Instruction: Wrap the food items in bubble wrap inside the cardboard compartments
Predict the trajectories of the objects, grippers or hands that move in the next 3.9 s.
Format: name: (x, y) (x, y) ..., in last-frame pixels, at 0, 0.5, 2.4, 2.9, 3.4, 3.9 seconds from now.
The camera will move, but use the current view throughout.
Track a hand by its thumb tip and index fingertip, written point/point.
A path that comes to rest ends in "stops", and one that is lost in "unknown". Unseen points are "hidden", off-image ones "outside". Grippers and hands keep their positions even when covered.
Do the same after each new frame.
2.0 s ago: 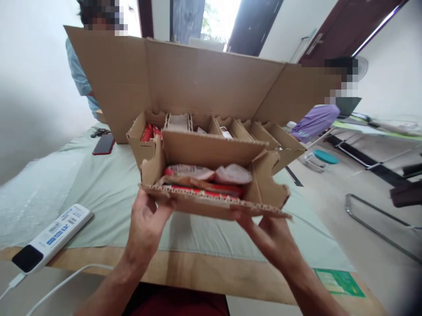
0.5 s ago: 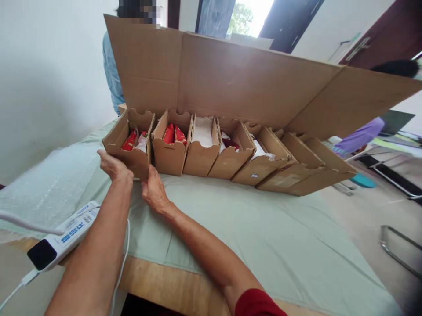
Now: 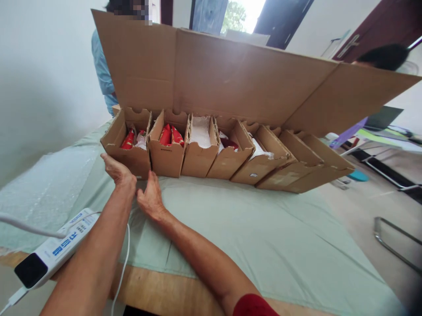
bunch of bubble wrap pieces: hidden hidden (339, 164) (243, 249) (244, 244) (256, 251)
right hand: (136, 189)/(147, 169) (160, 223)/(155, 212) (351, 162)/(345, 165) (306, 153)/(294, 153) (319, 126)/(318, 121) (272, 158)/(271, 156)

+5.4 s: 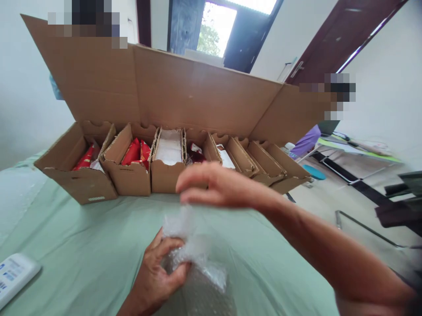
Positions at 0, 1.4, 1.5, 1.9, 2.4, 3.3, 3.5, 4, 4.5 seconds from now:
bunch of bubble wrap pieces: (194, 259) (167, 262) (165, 261) (152, 265) (147, 264) outside outside outside outside
left hand: (180, 258)/(186, 249) (162, 257)/(154, 220) (161, 256)/(156, 223) (153, 280)/(163, 259) (150, 261)/(155, 239) outside/(84, 300) outside outside (5, 203)/outside

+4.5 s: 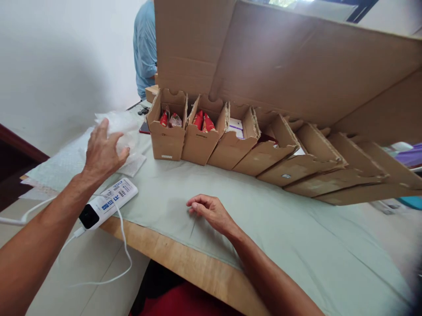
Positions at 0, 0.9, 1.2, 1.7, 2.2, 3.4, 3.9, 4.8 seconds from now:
cardboard box with Super Meal carton: (376, 176) (376, 176) (376, 176) (376, 176) (376, 176) (355, 239) (313, 221) (311, 197)
bunch of bubble wrap pieces: (120, 142) (119, 150) (116, 152) stops
bubble wrap sheet: (132, 165) (146, 161) (141, 161) (156, 185) stops
left hand: (129, 146)/(122, 135) (126, 173)/(126, 159) (122, 168)/(118, 150) (134, 181)/(134, 159) (256, 298)/(277, 287) (271, 257)/(274, 229) (265, 229)/(262, 206) (263, 203)/(260, 189)
right hand: (191, 204)/(188, 206) (147, 164)/(154, 162) (145, 163)/(152, 158) (161, 181)/(162, 173) (350, 250)/(333, 243) (338, 206)/(339, 216) (374, 267)/(358, 239) (325, 225)/(321, 216)

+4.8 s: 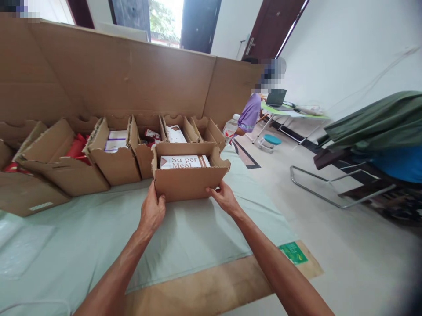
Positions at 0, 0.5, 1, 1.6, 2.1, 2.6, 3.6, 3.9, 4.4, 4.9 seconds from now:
cardboard box with Super Meal carton: (189, 173) (148, 174) (145, 174) stops
bubble wrap sheet: (28, 250) (28, 250) (28, 250) (95, 252) (157, 256) (157, 246) (146, 254) (130, 252) (142, 242) (147, 248)
left hand: (162, 196)/(160, 183) (122, 201)/(119, 192) (106, 277)/(116, 258) (66, 301)/(68, 278) (131, 266)/(123, 256) (81, 259)/(81, 261) (68, 282)/(54, 313) (56, 304)/outside (118, 263)/(118, 242) (127, 204)/(106, 187)
right hand: (206, 188)/(207, 182) (178, 191)/(179, 180) (77, 233)/(61, 238) (146, 229)/(131, 236) (196, 247)/(185, 251) (217, 238)/(210, 237) (169, 211)/(173, 220) (148, 209)/(149, 207) (173, 235)/(175, 229) (176, 191)/(177, 180)

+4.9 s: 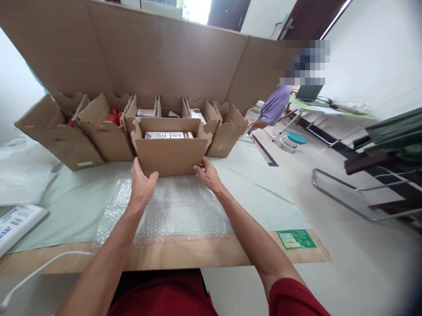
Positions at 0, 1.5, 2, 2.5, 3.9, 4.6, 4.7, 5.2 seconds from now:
bubble wrap sheet: (168, 209) (161, 208) (165, 208) (156, 216) (167, 215) (140, 219) (137, 220) (126, 197)
left hand: (154, 171)/(137, 155) (150, 205)/(149, 186) (129, 211)/(127, 193) (132, 260)/(140, 228) (119, 215)/(111, 210) (126, 191)/(122, 180) (128, 217)/(135, 208) (120, 224)/(112, 205)
right hand: (195, 168)/(196, 159) (178, 200)/(184, 181) (203, 204)/(207, 186) (205, 240)/(197, 230) (218, 207)/(220, 203) (158, 256)/(155, 258) (156, 256)/(155, 268) (147, 195)/(136, 203)

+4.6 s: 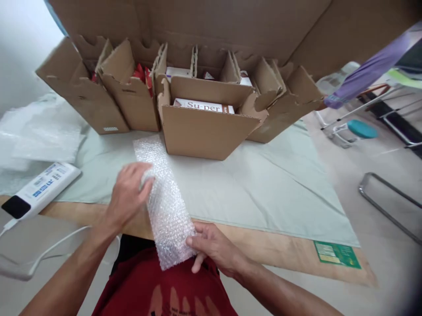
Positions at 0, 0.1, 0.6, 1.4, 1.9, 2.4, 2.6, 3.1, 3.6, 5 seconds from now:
bubble wrap sheet: (164, 200) (160, 200) (151, 174) (150, 173) (151, 176) (151, 175) (150, 175) (153, 179) (164, 205) (247, 100)
left hand: (149, 167)/(145, 154) (152, 195)/(158, 186) (143, 199)/(136, 179) (144, 199)/(145, 189) (144, 207)/(148, 198) (141, 189)/(140, 181) (143, 195)/(141, 185) (142, 186)/(135, 175) (158, 197)/(159, 185) (182, 127)/(189, 104)
right hand: (181, 242)/(177, 239) (179, 242)/(176, 249) (172, 176)/(159, 181) (168, 202)/(158, 197) (165, 199)/(159, 197) (162, 198)/(159, 187) (162, 197)/(154, 193) (159, 197)/(152, 187) (165, 208)/(167, 177) (251, 87)/(246, 82)

